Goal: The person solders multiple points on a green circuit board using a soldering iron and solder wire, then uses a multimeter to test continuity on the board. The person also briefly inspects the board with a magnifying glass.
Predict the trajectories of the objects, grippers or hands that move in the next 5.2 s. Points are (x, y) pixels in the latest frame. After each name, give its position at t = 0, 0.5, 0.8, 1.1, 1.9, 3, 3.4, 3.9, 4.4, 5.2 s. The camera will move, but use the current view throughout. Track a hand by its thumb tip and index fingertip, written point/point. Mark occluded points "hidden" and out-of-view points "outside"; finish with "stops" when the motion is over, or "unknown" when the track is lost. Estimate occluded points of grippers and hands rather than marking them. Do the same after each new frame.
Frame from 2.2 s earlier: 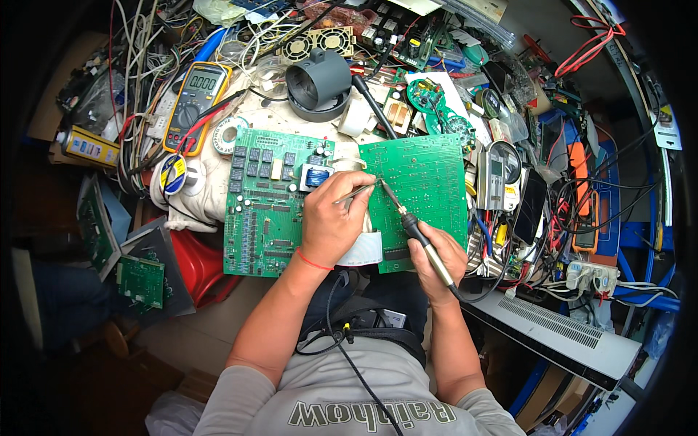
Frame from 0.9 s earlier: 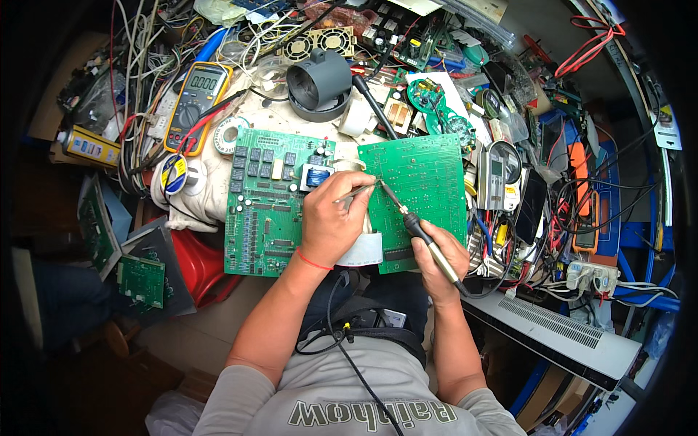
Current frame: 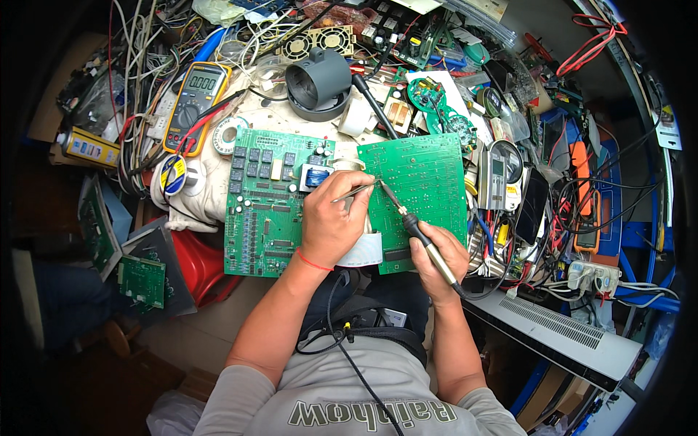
soldering iron: (417, 232) (413, 234) (413, 234) (414, 234) (414, 233) (425, 232) (443, 229) (532, 171) (519, 82) (560, 151)
metal tweezers: (354, 192) (354, 193) (354, 192) (354, 192) (356, 194) (347, 191) (351, 191) (342, 196) stops
right hand: (411, 241)/(421, 222) (408, 243)/(417, 225) (408, 242)/(419, 225) (409, 242)/(419, 225) (410, 242)/(419, 225) (416, 241)/(427, 224) (446, 236)/(447, 218) (536, 179)/(532, 163) (514, 83)/(521, 76) (578, 162)/(564, 155)

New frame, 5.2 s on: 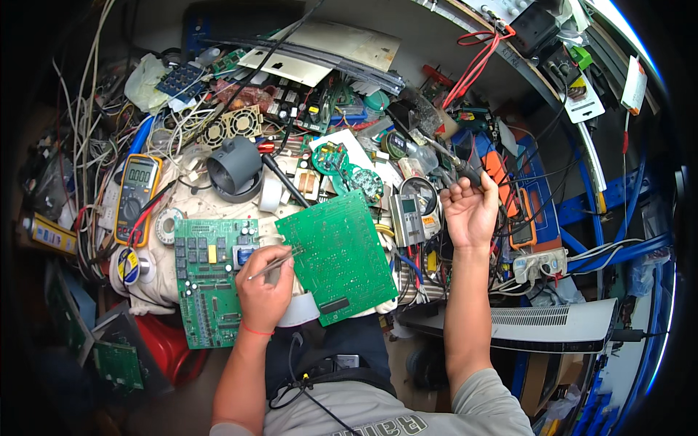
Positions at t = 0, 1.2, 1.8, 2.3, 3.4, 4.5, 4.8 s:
soldering iron: (467, 171) (343, 286) (342, 286) (339, 289) (336, 288) (344, 285) (354, 279)
right hand: (487, 174)/(471, 173) (341, 296)/(346, 278) (340, 296)/(346, 278) (337, 299)/(341, 281) (331, 297)/(340, 281) (341, 295)/(348, 277) (354, 287)/(356, 271)

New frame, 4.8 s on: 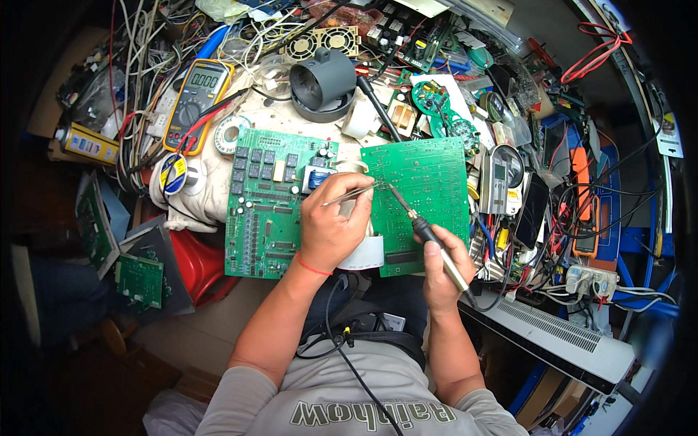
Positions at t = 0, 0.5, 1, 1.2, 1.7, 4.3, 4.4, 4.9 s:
soldering iron: (428, 234) (469, 214) (528, 90) (523, 89) (476, 216) (413, 239) stops
right hand: (426, 243)/(432, 226) (493, 223)/(472, 208) (526, 90)/(530, 85) (519, 90)/(523, 84) (481, 226)/(481, 213) (408, 249)/(418, 231) stops

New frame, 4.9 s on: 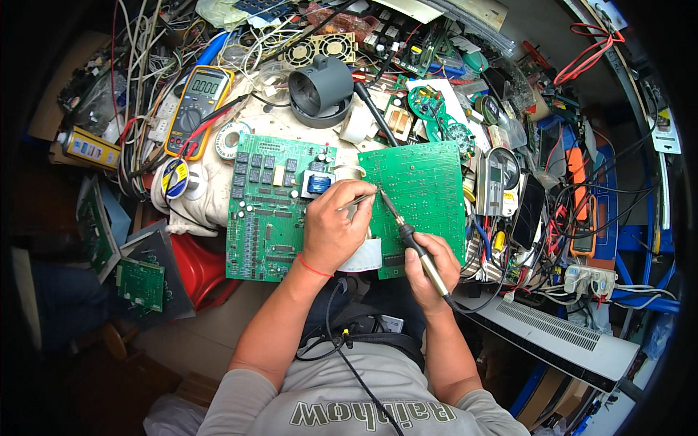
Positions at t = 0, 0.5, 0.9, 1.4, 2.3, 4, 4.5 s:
soldering iron: (411, 241) (412, 241) (420, 240) (438, 233) (478, 252) (415, 240) (413, 242)
metal tweezers: (356, 201) (353, 201) (347, 199) (328, 184) (513, 68) (335, 194) (353, 200)
left hand: (369, 197)/(370, 190) (368, 196)/(368, 189) (364, 194)/(364, 186) (358, 188)/(351, 173) (528, 90)/(523, 81) (354, 197)/(352, 184) (366, 199)/(365, 190)
right hand: (406, 250)/(417, 233) (409, 249)/(418, 234) (415, 249)/(425, 234) (441, 245)/(443, 227) (480, 263)/(480, 248) (410, 249)/(421, 233) (408, 253)/(420, 236)

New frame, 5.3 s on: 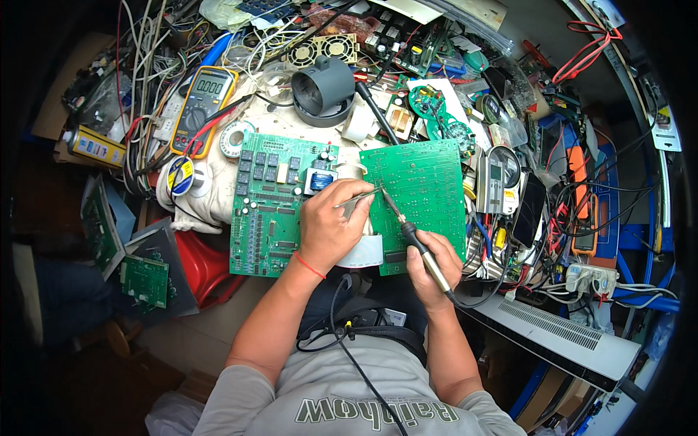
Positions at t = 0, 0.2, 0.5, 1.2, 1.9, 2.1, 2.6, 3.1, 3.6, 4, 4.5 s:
soldering iron: (412, 238) (412, 238) (412, 238) (413, 237) (415, 238) (419, 238) (450, 229) (538, 134) (526, 92) (483, 220) (413, 241)
metal tweezers: (356, 198) (357, 198) (357, 199) (357, 200) (352, 199) (345, 196) (342, 197) (337, 204) (339, 207) (345, 200) (355, 199)
left hand: (368, 197)/(367, 189) (368, 198)/(367, 189) (368, 197)/(367, 190) (368, 198)/(368, 190) (366, 197)/(367, 188) (363, 195)/(362, 187) (361, 197)/(359, 187) (356, 203)/(354, 193) (357, 205)/(355, 194) (362, 201)/(360, 190) (366, 199)/(365, 189)
right hand: (410, 249)/(419, 231) (409, 249)/(420, 231) (409, 248)/(420, 231) (409, 249)/(419, 231) (411, 248)/(421, 231) (413, 247)/(424, 230) (462, 235)/(452, 220) (541, 140)/(540, 131) (523, 94)/(526, 88) (483, 227)/(487, 206) (407, 252)/(418, 234)

